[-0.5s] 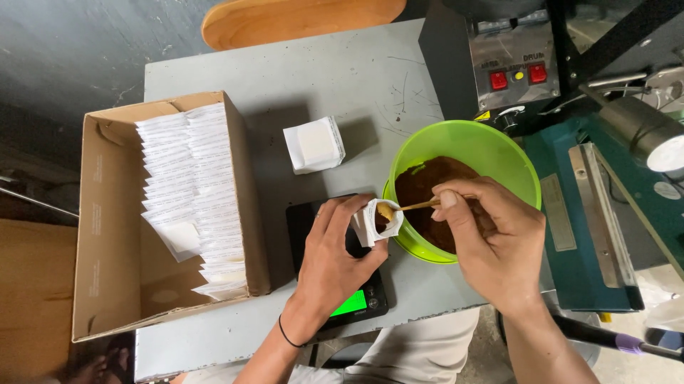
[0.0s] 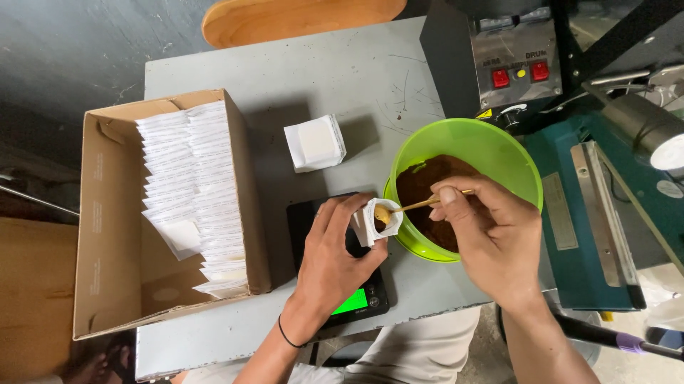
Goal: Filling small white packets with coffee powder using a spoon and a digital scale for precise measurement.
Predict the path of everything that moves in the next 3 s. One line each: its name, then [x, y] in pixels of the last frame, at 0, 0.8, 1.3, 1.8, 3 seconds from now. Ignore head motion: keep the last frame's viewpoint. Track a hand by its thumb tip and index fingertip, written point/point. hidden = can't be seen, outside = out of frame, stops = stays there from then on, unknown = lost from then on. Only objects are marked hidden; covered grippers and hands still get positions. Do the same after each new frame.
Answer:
gold spoon: [423, 204] [472, 178] [450, 209] [432, 234] [435, 235]
small white coffee packet: [377, 221] [366, 222] [342, 236] [336, 239] [326, 240]
left hand: [380, 239]/[369, 198] [368, 241]/[356, 199] [338, 252]/[334, 222] [333, 259]/[316, 216] [297, 268]/[284, 227]
right hand: [447, 192]/[439, 188] [515, 164]/[503, 161] [446, 207]/[437, 201] [448, 223]/[448, 239] [376, 242]/[374, 228]

